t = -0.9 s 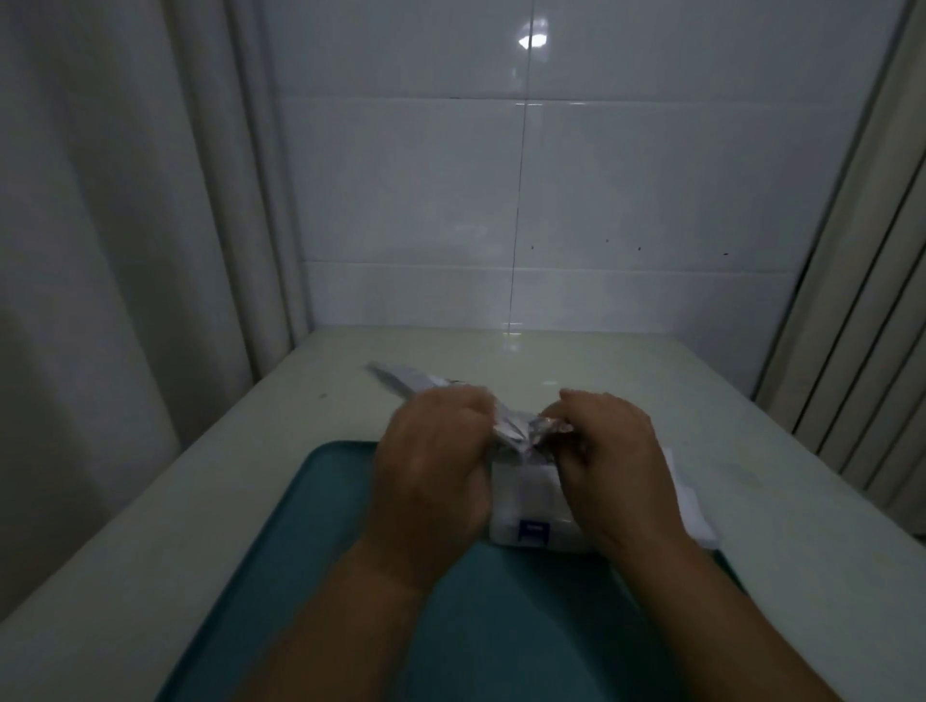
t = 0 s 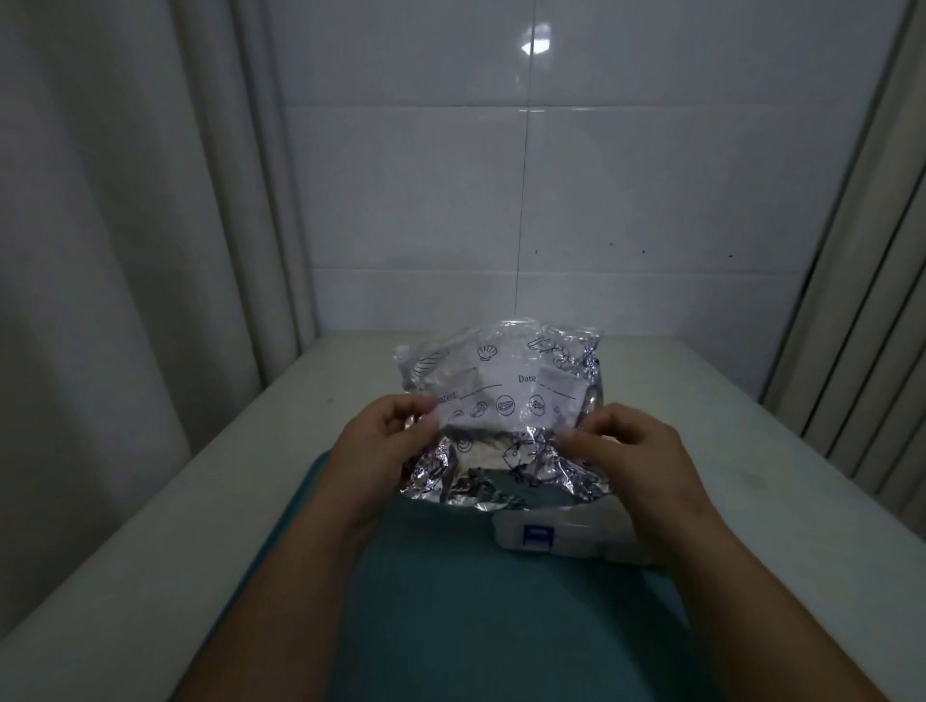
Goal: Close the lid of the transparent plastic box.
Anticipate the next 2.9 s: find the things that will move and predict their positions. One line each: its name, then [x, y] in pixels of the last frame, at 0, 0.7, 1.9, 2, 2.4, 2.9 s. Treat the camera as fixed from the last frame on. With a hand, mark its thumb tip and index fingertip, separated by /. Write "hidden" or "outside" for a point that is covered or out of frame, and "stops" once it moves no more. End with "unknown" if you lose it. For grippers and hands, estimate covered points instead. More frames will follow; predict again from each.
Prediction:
silver foil bag with white label: [501, 415] [498, 443] [388, 473] [386, 477] [380, 477] [373, 472]
left hand: [436, 425]/[438, 406] [422, 429]/[422, 398] [335, 426]/[311, 405] [353, 450]/[337, 426] [400, 496]/[390, 460] [406, 504]/[416, 477]
right hand: [556, 431]/[570, 427] [585, 434]/[577, 402] [457, 464]/[452, 446] [450, 471]/[451, 450] [435, 501]/[450, 514] [445, 474]/[448, 477]

